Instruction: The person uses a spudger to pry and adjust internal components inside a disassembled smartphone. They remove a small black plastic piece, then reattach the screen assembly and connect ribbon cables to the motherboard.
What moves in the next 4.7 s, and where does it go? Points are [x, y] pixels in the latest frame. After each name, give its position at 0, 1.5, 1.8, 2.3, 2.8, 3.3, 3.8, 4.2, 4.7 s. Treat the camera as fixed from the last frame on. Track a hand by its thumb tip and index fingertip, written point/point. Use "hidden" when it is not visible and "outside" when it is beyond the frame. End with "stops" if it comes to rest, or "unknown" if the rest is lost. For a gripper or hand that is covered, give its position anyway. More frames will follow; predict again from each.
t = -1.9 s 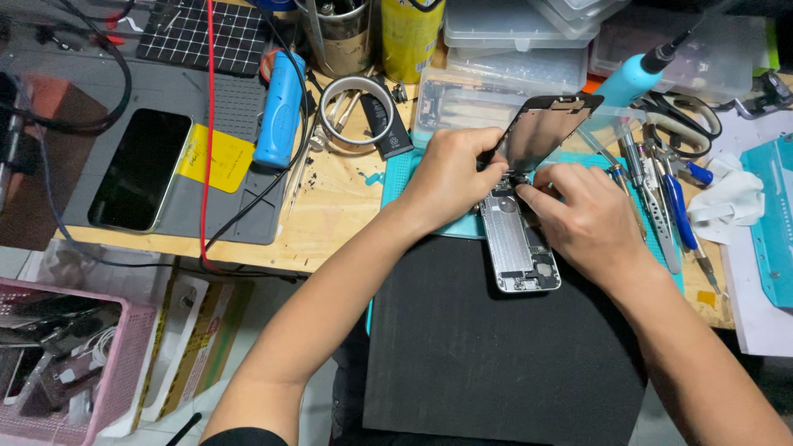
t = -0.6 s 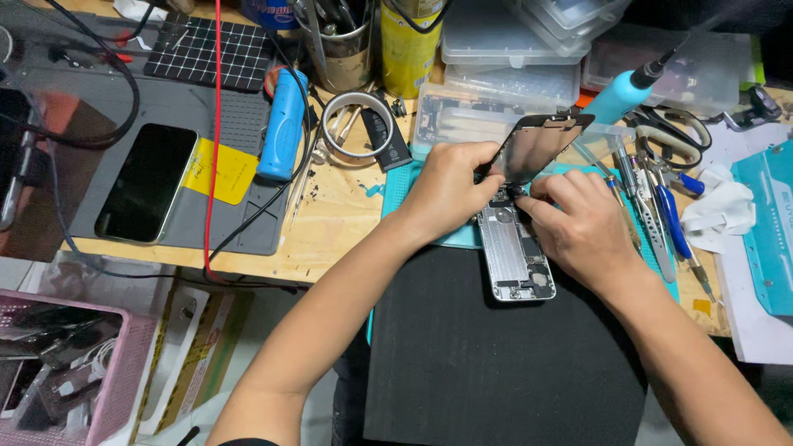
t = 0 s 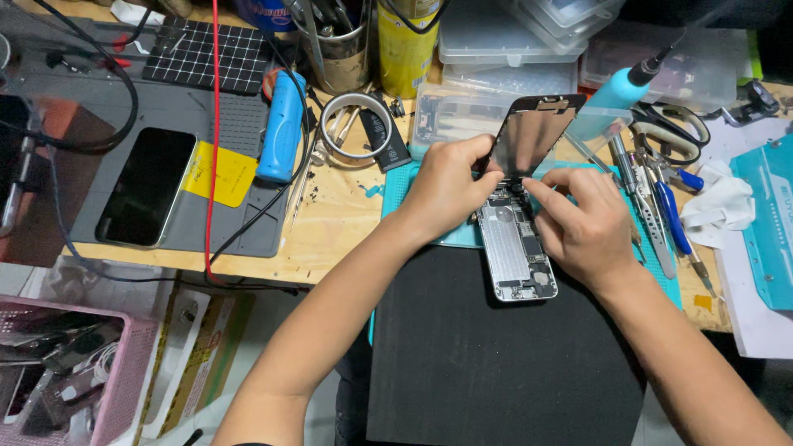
smartphone screen assembly: [532, 134] [535, 145] [539, 158] [538, 147] [536, 140] [538, 146] [529, 144] [526, 144] [520, 141]
left hand: [500, 173]/[487, 166] [500, 178]/[488, 170] [503, 182]/[504, 169] [501, 177]/[487, 169] stops
right hand: [544, 207]/[529, 184] [536, 216]/[521, 205] [528, 212]/[521, 207] [528, 213]/[520, 205] [539, 211]/[524, 198] [527, 216]/[515, 206] [526, 217]/[517, 207] [527, 215]/[519, 207] [531, 210]/[523, 194]

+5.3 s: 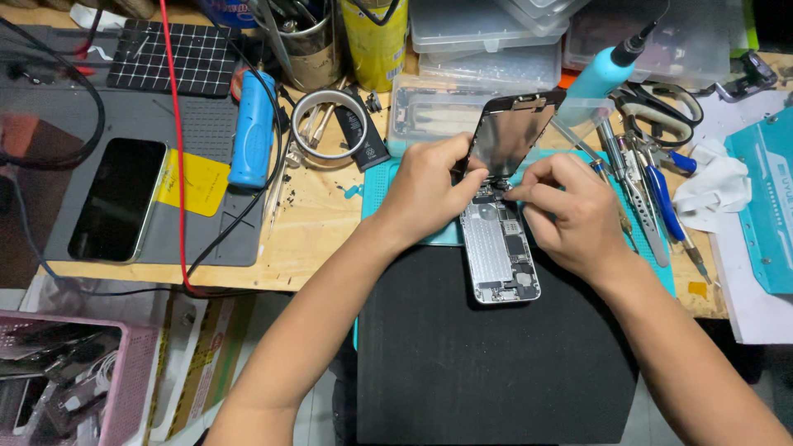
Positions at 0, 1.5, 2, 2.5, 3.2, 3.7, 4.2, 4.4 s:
opened smartphone body: [501, 251] [499, 244] [497, 219] [473, 278] [495, 301] stops
smartphone screen assembly: [512, 134] [511, 139] [508, 133] [432, 197] [503, 195] [501, 177] stops
left hand: [483, 172]/[472, 162] [482, 177]/[478, 162] [484, 174]/[474, 157] [433, 239]/[422, 226] [484, 223]/[475, 209] [484, 217]/[479, 195] [480, 221]/[474, 205] [484, 223]/[477, 213]
right hand: [526, 201]/[512, 194] [488, 246]/[524, 190] [492, 246]/[532, 150] [475, 313]/[487, 217] [483, 286]/[526, 240] [576, 236]/[565, 231] [566, 238]/[552, 238] [562, 244]/[548, 243]

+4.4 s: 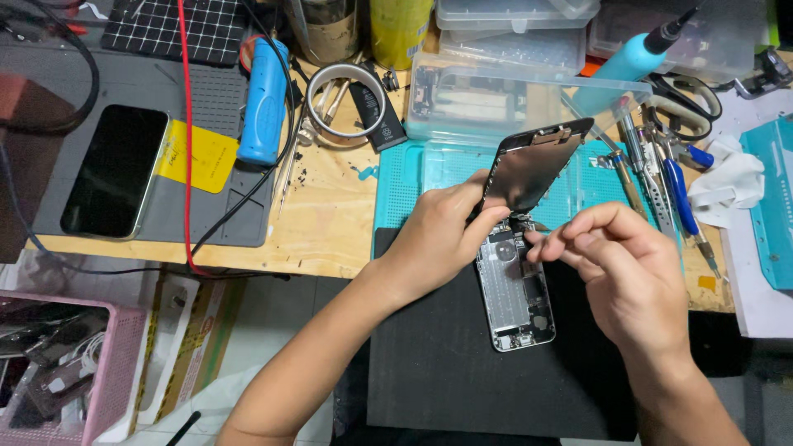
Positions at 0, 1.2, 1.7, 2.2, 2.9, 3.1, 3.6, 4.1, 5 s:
opened smartphone body: [514, 289] [523, 300] [532, 306] [522, 295] [516, 295] stops
smartphone screen assembly: [530, 167] [571, 154] [586, 150] [564, 161] [545, 181] [548, 197] [544, 183] [547, 187] [533, 192]
left hand: [506, 209]/[499, 199] [525, 205]/[519, 186] [533, 203]/[532, 183] [521, 204]/[505, 195] [511, 218]/[502, 204] [510, 225]/[517, 206] [510, 220]/[501, 209] [509, 222]/[507, 207] [507, 222]/[509, 206]
right hand: [584, 234]/[571, 232] [616, 213]/[601, 216] [622, 220]/[603, 228] [584, 240]/[570, 230] [542, 266]/[534, 236] [538, 269]/[529, 238] [539, 265]/[528, 239] [536, 265]/[526, 239] [530, 262]/[526, 237]

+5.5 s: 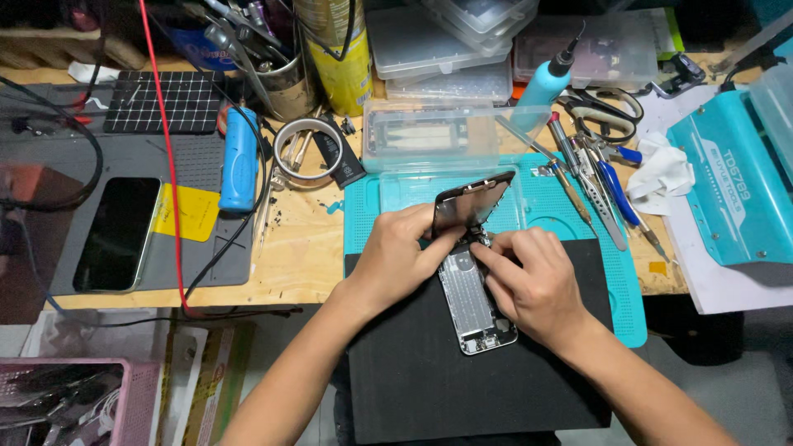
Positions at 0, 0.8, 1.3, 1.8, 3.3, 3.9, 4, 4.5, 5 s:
opened smartphone body: [476, 299] [476, 298] [475, 300] [478, 307] [476, 305] [478, 320] [478, 317] [475, 303] [477, 304]
smartphone screen assembly: [472, 204] [475, 208] [479, 220] [496, 250] [494, 236] [497, 266] [496, 260] [484, 228] [491, 234]
left hand: [460, 232]/[458, 218] [459, 236]/[461, 216] [462, 237]/[460, 227] [452, 251]/[463, 233] [458, 245]/[463, 234] [449, 258]/[464, 238] [454, 255]/[464, 240] [461, 241]/[463, 232] [463, 243]/[464, 235]
right hand: [489, 271]/[478, 246] [500, 260]/[487, 236] [492, 270]/[481, 250] [495, 271]/[494, 259] [491, 266]/[483, 252] [494, 273]/[496, 256] [495, 272]/[494, 258] [489, 266]/[480, 252] [496, 263]/[484, 249]

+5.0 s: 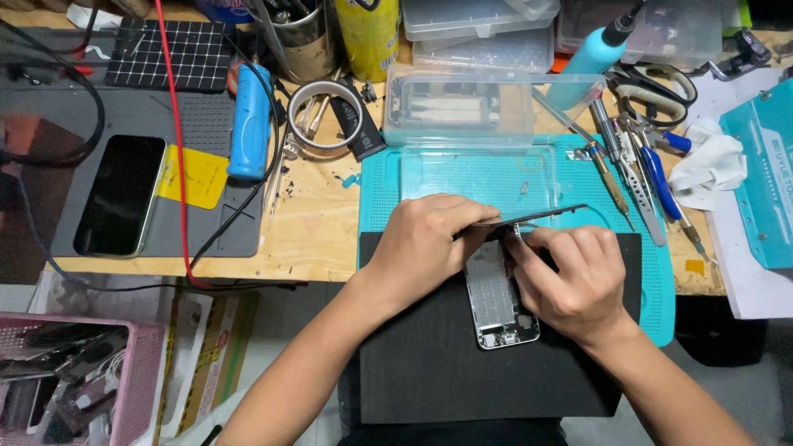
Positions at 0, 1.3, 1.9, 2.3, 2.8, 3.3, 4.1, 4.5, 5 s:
smartphone screen assembly: [523, 219] [527, 233] [525, 231] [522, 225] [514, 210] [516, 210] [513, 206] [506, 172] [512, 178]
left hand: [491, 227]/[493, 218] [482, 234]/[494, 219] [486, 231]/[492, 219] [486, 230]/[492, 219] [491, 227]/[496, 212] [491, 227]/[496, 214] [490, 226]/[482, 215] [488, 212]/[477, 204] [492, 214]/[482, 207]
right hand: [523, 251]/[511, 235] [526, 254]/[514, 241] [517, 262]/[515, 252] [514, 261]/[512, 251] [536, 258]/[527, 240] [526, 251]/[517, 235] [532, 253]/[525, 232] [546, 248]/[533, 231] [527, 253]/[516, 234]

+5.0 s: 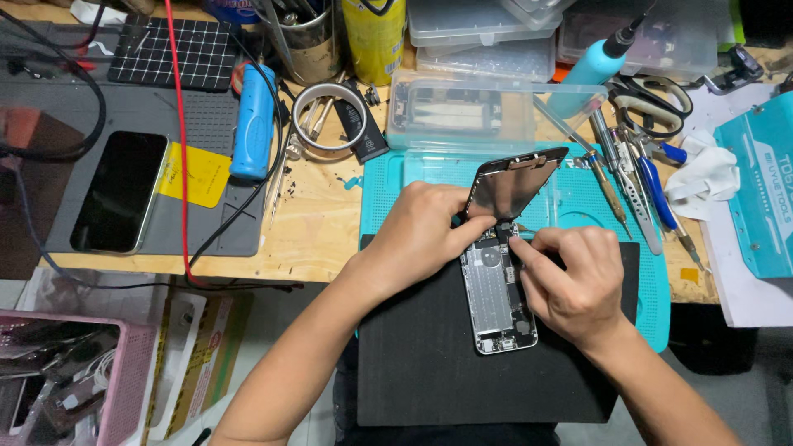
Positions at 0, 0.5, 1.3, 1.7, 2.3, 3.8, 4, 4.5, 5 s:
opened smartphone body: [498, 295] [497, 297] [497, 300] [498, 301] [498, 300] [500, 315] [503, 321] [499, 317] [499, 301]
smartphone screen assembly: [512, 185] [513, 198] [521, 223] [518, 217] [514, 214] [528, 254] [523, 247] [519, 246] [515, 232]
clear plastic box with hinged lid: [477, 149] [477, 149] [477, 149] [477, 149] [477, 149] [477, 149] [492, 163] [499, 185] [499, 185]
left hand: [491, 220]/[481, 212] [489, 229]/[489, 212] [489, 233]/[493, 224] [492, 233]/[496, 219] [491, 232]/[495, 216] [477, 246]/[495, 229] [477, 252]/[495, 234] [483, 248]/[495, 234] [478, 235]/[492, 224]
right hand: [524, 259]/[515, 240] [523, 264]/[515, 242] [525, 260]/[517, 240] [521, 257]/[516, 244] [523, 259]/[516, 243] [519, 268]/[514, 253] [515, 270]/[511, 255] [515, 270]/[510, 254] [542, 253]/[534, 239]

